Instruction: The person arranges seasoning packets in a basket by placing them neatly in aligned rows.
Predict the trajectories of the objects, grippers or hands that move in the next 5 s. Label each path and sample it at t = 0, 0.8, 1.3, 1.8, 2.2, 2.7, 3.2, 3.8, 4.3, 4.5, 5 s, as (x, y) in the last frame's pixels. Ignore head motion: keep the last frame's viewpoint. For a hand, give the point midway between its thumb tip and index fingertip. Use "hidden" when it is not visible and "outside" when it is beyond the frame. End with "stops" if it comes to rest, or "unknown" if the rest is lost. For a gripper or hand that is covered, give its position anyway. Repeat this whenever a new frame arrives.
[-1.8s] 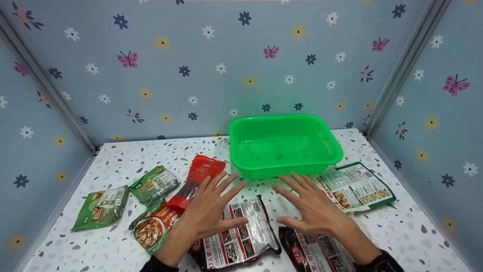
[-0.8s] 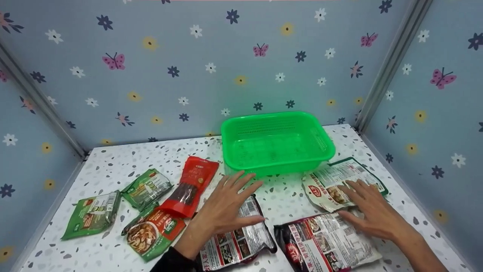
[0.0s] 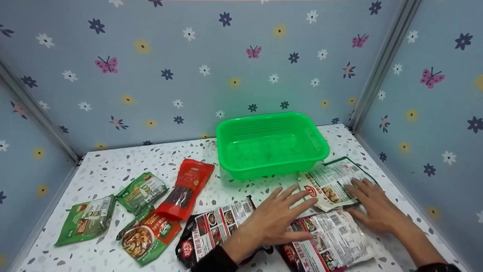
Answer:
white and green mushroom soup seasoning packet: (337, 184) (339, 182) (345, 182) (343, 183) (339, 178) (337, 167) (339, 158) (340, 134) (325, 109) (317, 112) (309, 123)
left hand: (309, 212) (321, 213) (315, 211) (300, 196) (280, 182) (264, 169) (250, 164) (240, 168) stops
right hand: (340, 193) (331, 190) (341, 188) (349, 184) (346, 179) (341, 168) (345, 159) (345, 135) (332, 109) (321, 114) (311, 121)

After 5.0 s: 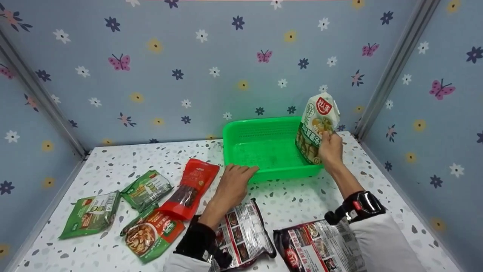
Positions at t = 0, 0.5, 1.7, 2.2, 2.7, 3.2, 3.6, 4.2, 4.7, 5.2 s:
right hand: (318, 127) (314, 137) stops

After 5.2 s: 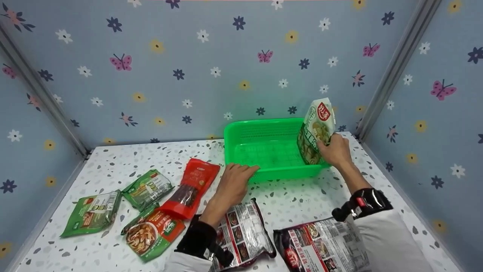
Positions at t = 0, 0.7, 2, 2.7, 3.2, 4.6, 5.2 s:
dark purple and cream pickled fish seasoning packet: (323, 246) (323, 246) (323, 246) (323, 246) (325, 247) (329, 247) (323, 233)
right hand: (315, 135) (319, 130) (324, 175) (303, 228) (299, 230) (312, 229) (314, 211)

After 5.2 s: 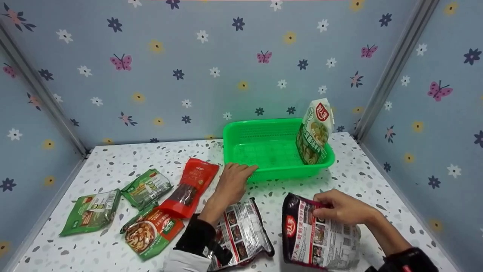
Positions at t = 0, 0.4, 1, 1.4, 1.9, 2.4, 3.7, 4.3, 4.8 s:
dark purple and cream pickled fish seasoning packet: (321, 232) (300, 202) (298, 167) (289, 158) (276, 155) (275, 157) (261, 150) (265, 152) (266, 157)
left hand: (245, 169) (245, 169) (250, 158) (254, 163) (256, 167) (262, 175) (246, 165) (237, 163) (246, 169)
right hand: (312, 210) (306, 185) (310, 156) (301, 147) (290, 144) (288, 146) (290, 141) (268, 158) (272, 156)

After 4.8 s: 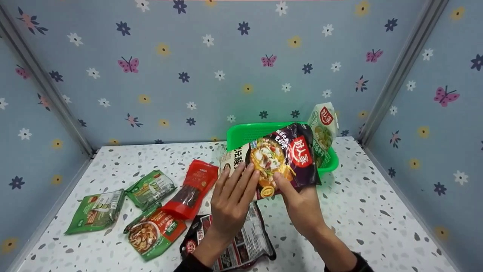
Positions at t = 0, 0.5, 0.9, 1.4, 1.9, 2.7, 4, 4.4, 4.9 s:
dark purple and cream pickled fish seasoning packet: (269, 160) (270, 162) (270, 161) (278, 156) (308, 143) (318, 141) (304, 130) (303, 134) (302, 134)
left hand: (249, 172) (252, 175) (252, 174) (264, 179) (247, 169) (253, 170) stops
right hand: (275, 160) (281, 157) (283, 157) (291, 153) (321, 140) (331, 136) (310, 119) (305, 124) (304, 123)

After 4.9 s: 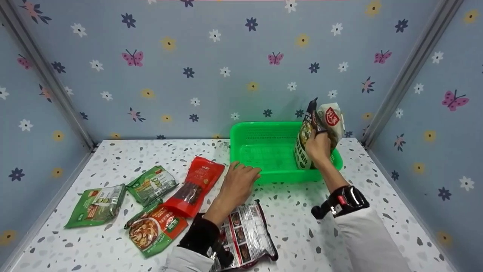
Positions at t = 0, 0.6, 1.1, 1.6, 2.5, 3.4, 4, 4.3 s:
right hand: (309, 123) (308, 122) (301, 126) (297, 131) (310, 133) (288, 181) (268, 201) (261, 207)

